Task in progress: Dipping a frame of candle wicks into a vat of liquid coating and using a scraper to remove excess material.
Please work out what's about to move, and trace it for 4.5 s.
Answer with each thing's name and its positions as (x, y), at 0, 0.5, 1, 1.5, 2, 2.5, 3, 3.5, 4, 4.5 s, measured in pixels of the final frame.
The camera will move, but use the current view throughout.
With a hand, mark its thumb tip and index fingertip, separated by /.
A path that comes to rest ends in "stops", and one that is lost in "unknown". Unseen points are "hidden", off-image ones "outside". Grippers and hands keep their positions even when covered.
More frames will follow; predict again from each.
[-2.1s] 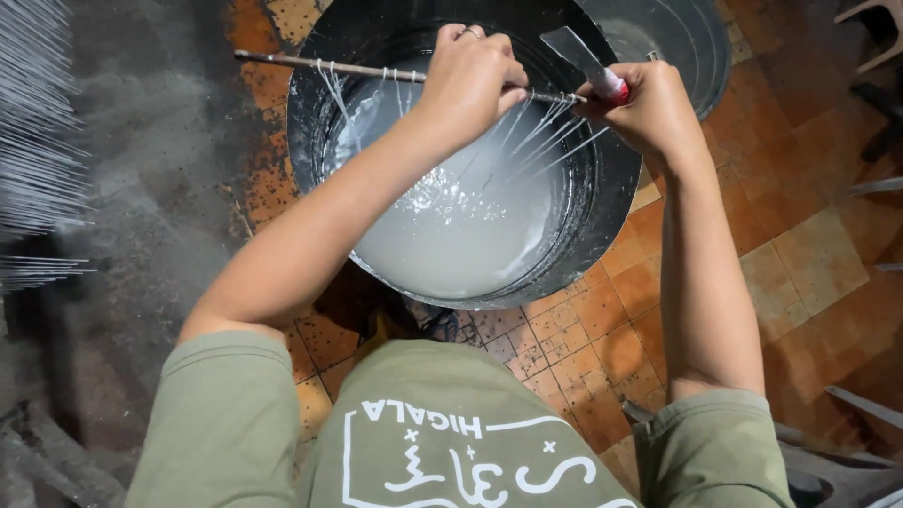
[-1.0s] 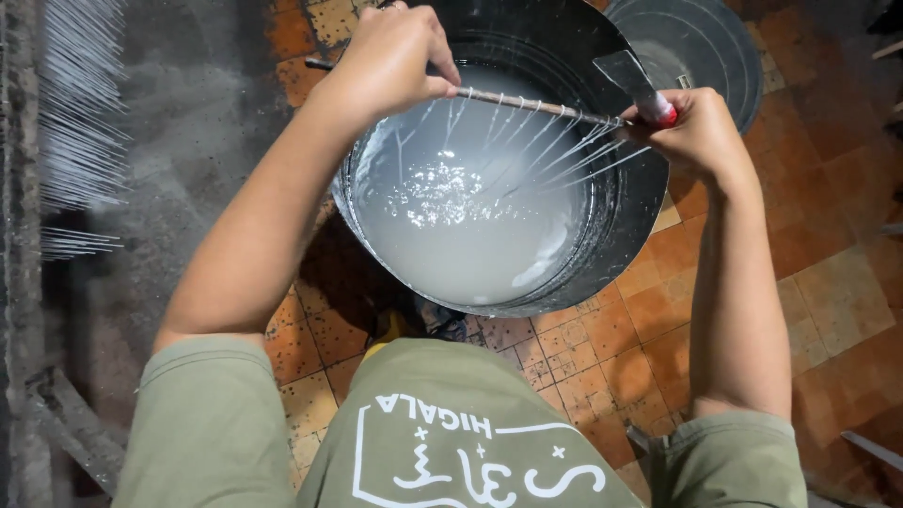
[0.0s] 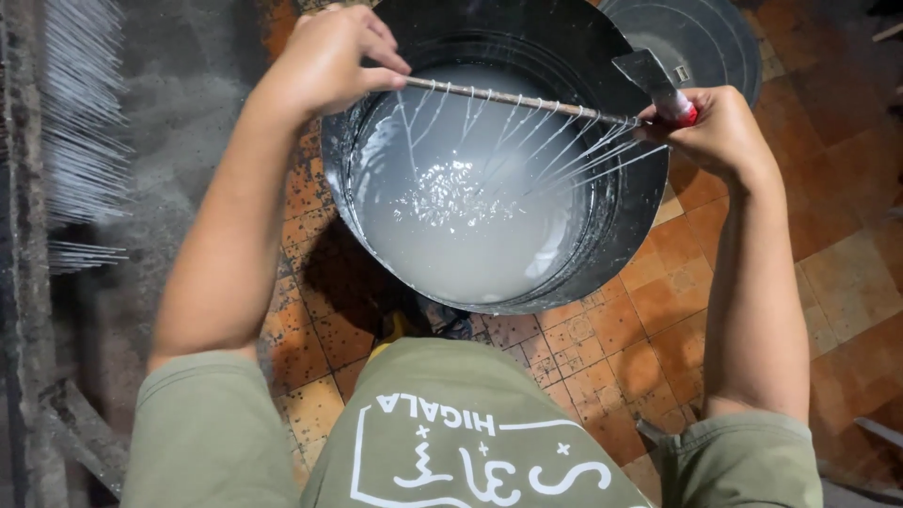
wooden rod with hanging wicks: (473, 93) (524, 100) (539, 101) (543, 97) (559, 91) (557, 91) (552, 98) (566, 95) (578, 58) (568, 49)
metal scraper with red-collared handle: (669, 99) (684, 104) (679, 99) (722, 103) (763, 144) (659, 173) (688, 153) (637, 160) (557, 197) (609, 193)
left hand: (408, 83)/(409, 68) (390, 76)/(396, 75) (399, 72)/(412, 79) (391, 69)/(405, 75) (384, 70)/(397, 78) (384, 72)/(398, 82) (381, 75)/(395, 85) (385, 76)/(399, 85) (383, 47)/(393, 55) (374, 46)/(385, 57)
right hand: (633, 135)/(640, 120) (655, 139)/(657, 126) (652, 131)/(653, 116) (684, 135)/(691, 117) (740, 152)/(748, 152) (651, 183)/(640, 186) (678, 160)/(666, 166) (626, 172)/(619, 181) (557, 211)/(555, 220) (601, 204)/(591, 207)

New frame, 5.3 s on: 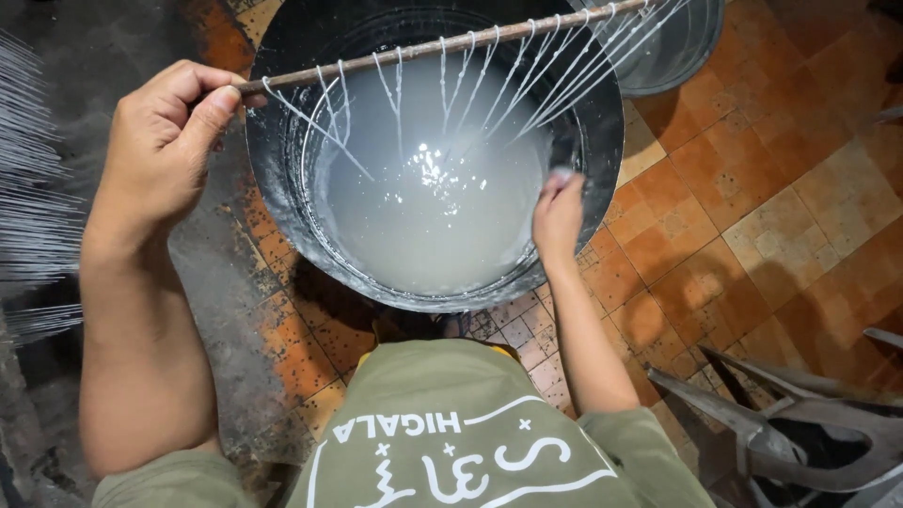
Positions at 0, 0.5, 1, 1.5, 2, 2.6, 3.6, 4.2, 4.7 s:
wooden rod with hanging wicks: (454, 44) (455, 45) (473, 63) (477, 73) (475, 64) (473, 55) (487, 60) (499, 61) (505, 54)
metal scraper with red-collared handle: (562, 167) (540, 158) (557, 175) (512, 163) (492, 204) (480, 175) (472, 224) (467, 171) (461, 229)
left hand: (234, 91)/(254, 95) (234, 91)/(255, 94) (251, 111)/(268, 114) (258, 124)/(277, 130) (258, 125)/(281, 130) (261, 121)/(284, 127) (276, 126)/(300, 132) (284, 128)/(309, 134) (292, 124)/(316, 128)
right hand: (558, 181)/(546, 190) (538, 170)/(535, 179) (551, 190)/(544, 195) (516, 178)/(513, 185) (500, 216)/(501, 229) (485, 192)/(485, 202) (482, 233)/(488, 240) (471, 192)/(474, 201) (465, 233)/(474, 241)

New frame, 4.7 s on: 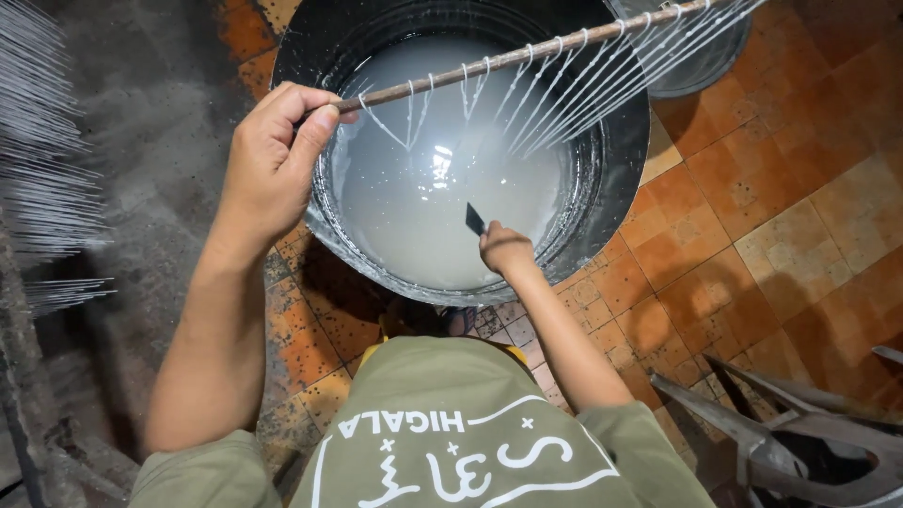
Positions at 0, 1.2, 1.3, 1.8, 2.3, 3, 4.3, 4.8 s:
wooden rod with hanging wicks: (550, 49) (569, 52) (570, 47) (564, 42) (567, 48) (573, 61) (582, 65) (590, 61)
metal scraper with red-collared handle: (478, 224) (476, 164) (473, 173) (470, 201) (432, 177) (451, 234) (465, 249) (555, 126)
left hand: (332, 109)/(353, 115) (359, 110)/(380, 119) (357, 106)/(380, 115) (354, 109)/(374, 116) (358, 116)/(379, 124) (361, 123)/(382, 129) (363, 126)/(387, 128) (358, 127)/(379, 130)
right hand: (483, 229)/(491, 238) (482, 184)/(484, 192) (478, 192)/(484, 202) (476, 218)/(482, 228) (441, 198)/(450, 200) (461, 248)/(466, 262) (478, 277)/(481, 275) (517, 152)/(530, 156)

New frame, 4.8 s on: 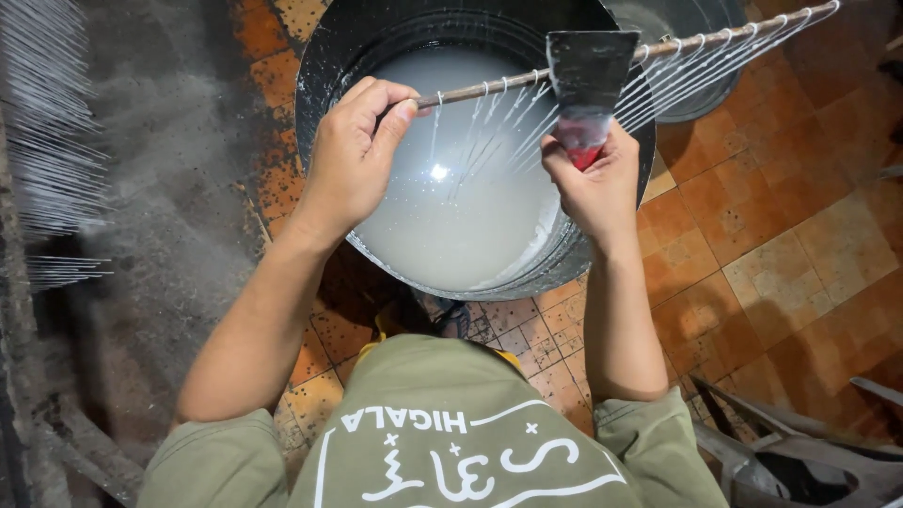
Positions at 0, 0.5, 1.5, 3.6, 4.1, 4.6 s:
wooden rod with hanging wicks: (628, 56) (625, 59) (642, 52) outside outside outside
metal scraper with red-collared handle: (584, 120) (517, 138) (576, 196) outside outside outside
right hand: (546, 143)/(559, 148) (491, 170)/(499, 175) (541, 209)/(546, 203) outside unknown

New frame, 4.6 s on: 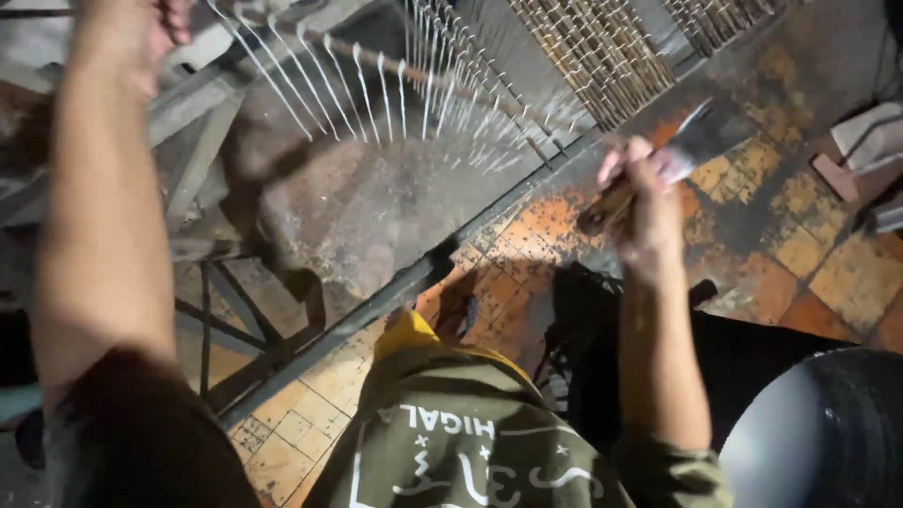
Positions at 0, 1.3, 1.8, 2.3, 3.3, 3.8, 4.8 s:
wooden rod with hanging wicks: (374, 63) (449, 112) (450, 113) (452, 108) (455, 89) stops
metal scraper with red-collared handle: (666, 164) (561, 193) (561, 196) (565, 190) (575, 335) (668, 496) outside
right hand: (632, 148)/(632, 178) (536, 179)/(540, 187) (536, 182)/(539, 188) (536, 175)/(539, 181) (578, 333)/(567, 321) outside outside

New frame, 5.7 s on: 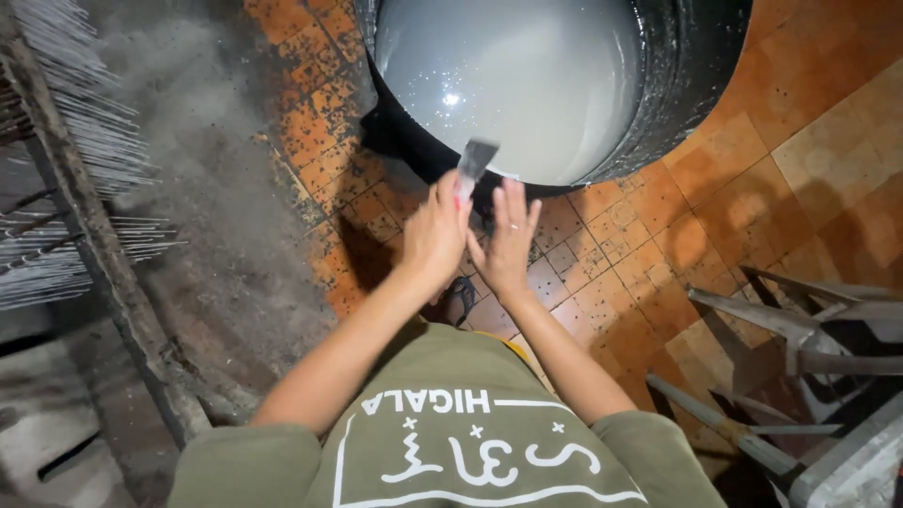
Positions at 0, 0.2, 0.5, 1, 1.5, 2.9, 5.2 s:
metal scraper with red-collared handle: (468, 172) (527, 161) (516, 127) (498, 74) (734, 32) outside outside
left hand: (475, 204)/(465, 175) (533, 181)/(521, 180) (491, 157)/(490, 152) (509, 64)/(492, 83) (714, 53)/(721, 31) outside outside
right hand: (467, 223)/(495, 185) (489, 239)/(517, 199) (529, 260)/(557, 231) (572, 365)/(585, 374) (683, 358)/(686, 363) outside unknown

